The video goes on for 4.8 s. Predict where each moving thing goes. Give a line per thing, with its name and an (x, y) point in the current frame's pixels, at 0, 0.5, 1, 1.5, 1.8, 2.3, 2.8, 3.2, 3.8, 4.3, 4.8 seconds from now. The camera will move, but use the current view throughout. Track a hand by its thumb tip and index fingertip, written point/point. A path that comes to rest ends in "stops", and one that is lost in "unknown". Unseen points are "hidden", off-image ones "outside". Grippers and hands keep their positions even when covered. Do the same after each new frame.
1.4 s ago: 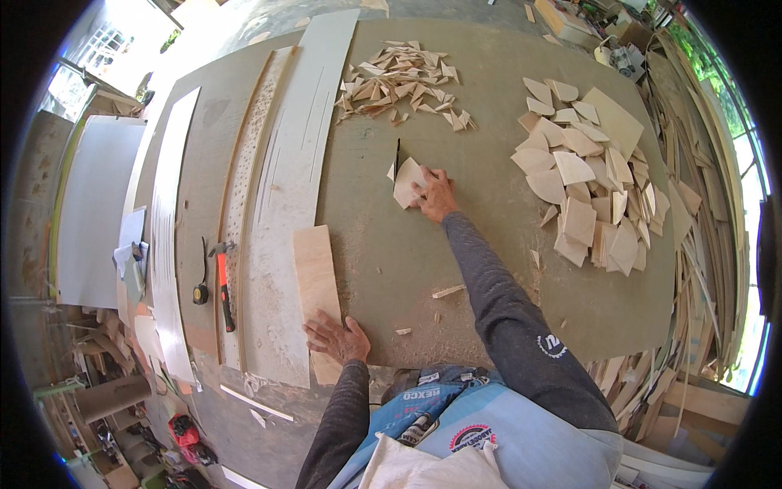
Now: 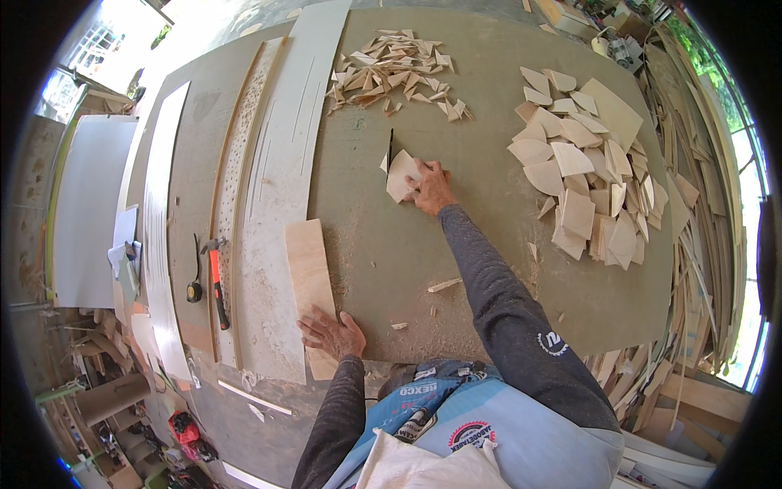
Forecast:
right hand: (406, 202)/(406, 184) (404, 197)/(406, 181) (407, 191)/(407, 177) (405, 187)/(407, 174) stops

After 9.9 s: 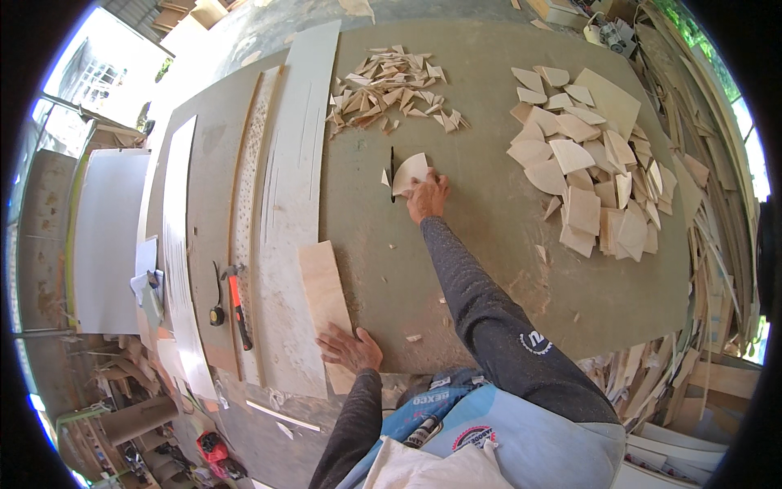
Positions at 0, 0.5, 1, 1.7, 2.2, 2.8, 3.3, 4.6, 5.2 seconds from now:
quarter-round plywood piece: (409, 175) (420, 160) (423, 161) (439, 118) (432, 59) stops
long rectangular plywood strip: (326, 309) (326, 309) (326, 309) (326, 309) (347, 291) (324, 148) (295, 216) (314, 311) (316, 311)
square plywood piece: (583, 210) (583, 210) (583, 210) (583, 210) (583, 210) (583, 210) (583, 210) (582, 203) (436, 229)
left hand: (360, 331)/(327, 325) (361, 330)/(328, 324) (362, 331)/(329, 326) (359, 328)/(329, 319) (363, 317)/(343, 295) (337, 177)/(318, 165) (311, 235)/(288, 222) (336, 325)/(309, 317) (340, 326)/(311, 319)
right hand: (407, 194)/(411, 183) (412, 177)/(422, 169) (426, 180)/(428, 150) (450, 145)/(452, 111) (493, 281)/(504, 264) (519, 313)/(530, 301) (530, 312)/(531, 314) (568, 223)/(589, 185) (425, 236)/(459, 223)

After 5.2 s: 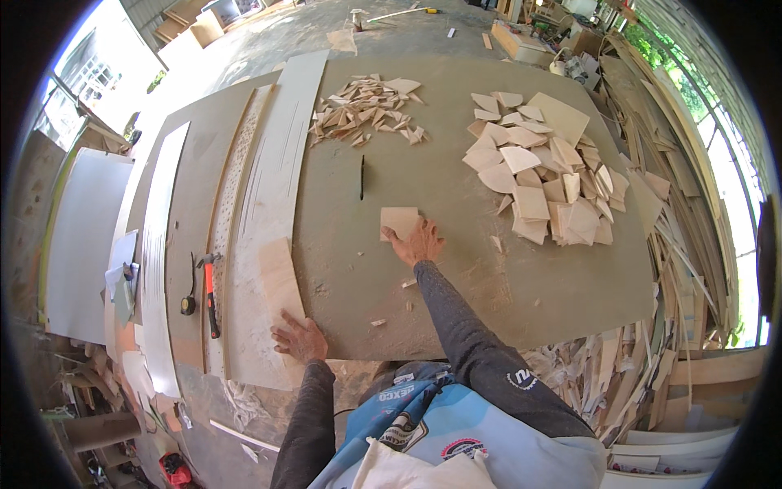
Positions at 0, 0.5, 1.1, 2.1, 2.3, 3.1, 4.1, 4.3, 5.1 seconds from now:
square plywood piece: (400, 224) (387, 223) (380, 209) stops
right hand: (389, 233)/(421, 223) (399, 244)/(400, 216) (393, 231)/(391, 203) stops

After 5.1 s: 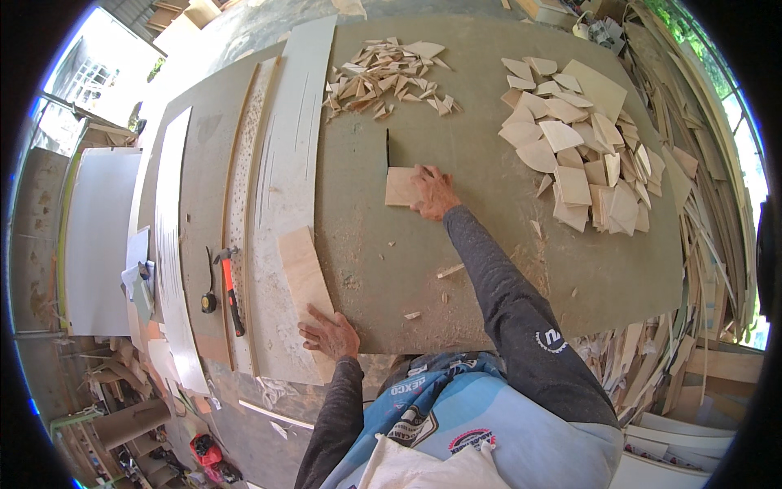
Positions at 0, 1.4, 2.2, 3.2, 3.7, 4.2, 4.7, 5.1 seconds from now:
square plywood piece: (404, 186) (401, 182) (399, 179) (397, 164) (400, 151) (403, 176) stops
right hand: (415, 209)/(414, 180) (410, 203)/(414, 177) (407, 200)/(413, 177) (406, 185)/(410, 161) (404, 171)/(411, 148) (410, 198)/(414, 173) stops

